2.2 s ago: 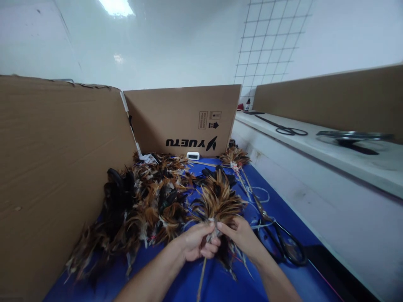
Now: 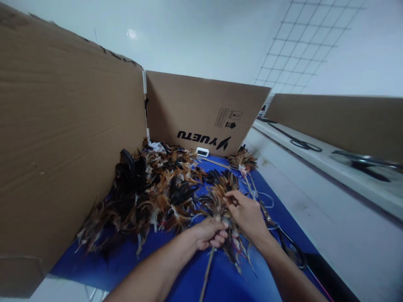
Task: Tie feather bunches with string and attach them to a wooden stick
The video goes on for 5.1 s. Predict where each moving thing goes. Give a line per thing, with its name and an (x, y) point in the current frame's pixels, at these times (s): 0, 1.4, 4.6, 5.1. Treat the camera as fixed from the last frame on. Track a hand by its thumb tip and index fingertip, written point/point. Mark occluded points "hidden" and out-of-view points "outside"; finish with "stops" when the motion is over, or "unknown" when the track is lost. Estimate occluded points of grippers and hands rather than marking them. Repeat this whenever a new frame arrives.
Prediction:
brown feather bunch: hidden (180, 218) (180, 216) (216, 213)
left hand: (231, 226)/(224, 226) (228, 220)/(225, 227) (227, 223)/(220, 228) (225, 216)/(221, 225)
right hand: (229, 199)/(225, 198) (224, 206)/(221, 203) (186, 205)/(186, 208) (208, 199)/(209, 196)

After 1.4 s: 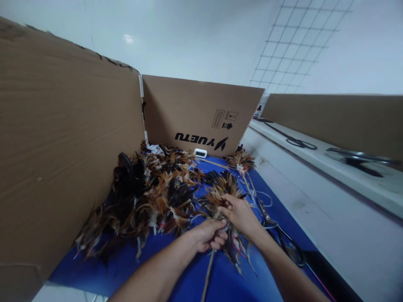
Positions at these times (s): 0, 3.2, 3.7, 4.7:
brown feather bunch: (179, 220) (179, 218) (214, 213) (236, 209)
left hand: (227, 220)/(224, 227) (226, 224)/(219, 229) (224, 217)/(220, 226) (224, 216)/(217, 224)
right hand: (222, 207)/(219, 204) (185, 207)/(185, 210) (206, 200)/(207, 197) (250, 211)/(250, 208)

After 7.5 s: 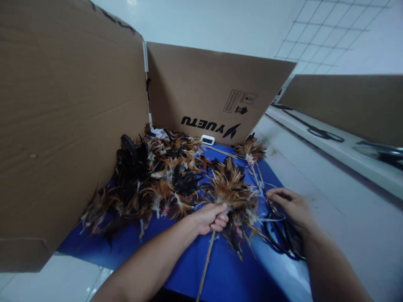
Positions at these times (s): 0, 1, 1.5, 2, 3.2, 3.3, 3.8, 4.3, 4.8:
brown and black feather bunch: hidden (165, 197) (156, 195) (164, 197) (170, 195) (170, 194) (167, 193) (169, 198) (169, 199)
right hand: (266, 196)/(266, 194) (211, 220)/(203, 219) (168, 202)/(166, 208) (182, 177)/(175, 174) (182, 175)/(186, 168) (181, 175)/(186, 166) (186, 168)/(187, 169) (186, 175)/(188, 173) (191, 181)/(191, 179)

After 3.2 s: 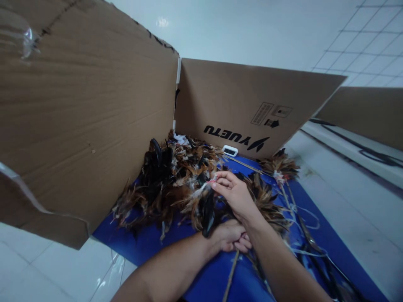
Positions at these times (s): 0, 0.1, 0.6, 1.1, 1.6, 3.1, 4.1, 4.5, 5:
wooden stick with feather head: (256, 210) (255, 209) (256, 209) (256, 210) (255, 210) (237, 196) (239, 195) stops
brown and black feather bunch: (200, 201) (200, 201) (196, 199) (196, 204) (196, 206) (266, 214) (277, 208) (287, 208) (295, 218)
right hand: (211, 184)/(214, 177) (211, 183)/(214, 175) (215, 177)/(215, 179) (213, 184)/(215, 183) (218, 192)/(217, 189) (276, 204)/(277, 201) (284, 193)/(286, 192) (287, 208)/(284, 210) (289, 223)/(286, 220)

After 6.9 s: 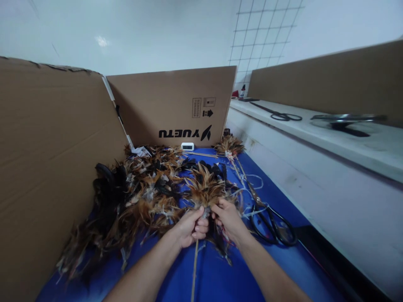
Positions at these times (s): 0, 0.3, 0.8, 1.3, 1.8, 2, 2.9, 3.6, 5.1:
wooden stick with feather head: (203, 198) (197, 191) (183, 183) (177, 184) (189, 186) (201, 180) (213, 194) (209, 194) (198, 196)
brown and black feather bunch: (217, 200) (217, 198) (211, 197) (209, 189) hidden hidden hidden hidden hidden
brown feather bunch with white base: hidden hidden hidden hidden hidden hidden hidden (165, 209) (151, 209)
left hand: (205, 206)/(211, 217) (197, 200)/(199, 209) (185, 191)/(186, 201) (182, 192)/(180, 203) (194, 197)/(195, 207) (207, 202)/(208, 202) (206, 205)/(214, 212) (214, 219)/(211, 221) (204, 219)/(198, 220)
right hand: (209, 204)/(213, 208) (206, 208)/(206, 216) (206, 217)/(209, 228) (216, 206)/(215, 201) (186, 196)/(188, 192) (187, 186)/(190, 184) (203, 193)/(199, 201) (199, 198)/(197, 206) (158, 208)/(159, 211)

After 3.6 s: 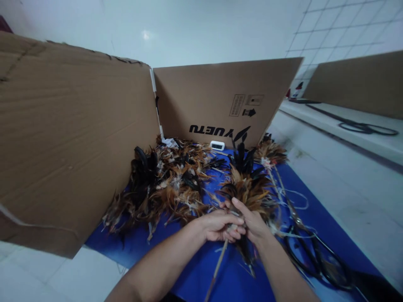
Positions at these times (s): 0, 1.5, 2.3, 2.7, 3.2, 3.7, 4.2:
wooden stick with feather head: (242, 197) (227, 196) (225, 194) (223, 197) (227, 200) (231, 198) (230, 198)
brown feather bunch with white base: (192, 200) (176, 196) (187, 184) (206, 185) (239, 212) stops
left hand: (246, 224)/(240, 224) (230, 221)/(224, 219) (231, 223)/(224, 219) (233, 219)/(225, 219) (234, 215)/(229, 218) (233, 211)/(234, 220) (235, 215)/(232, 222)
right hand: (230, 198)/(225, 205) (183, 197)/(184, 200) (182, 183)/(182, 178) (200, 181)/(199, 179) (240, 209)/(235, 213) (238, 208)/(237, 216) (238, 204)/(233, 204)

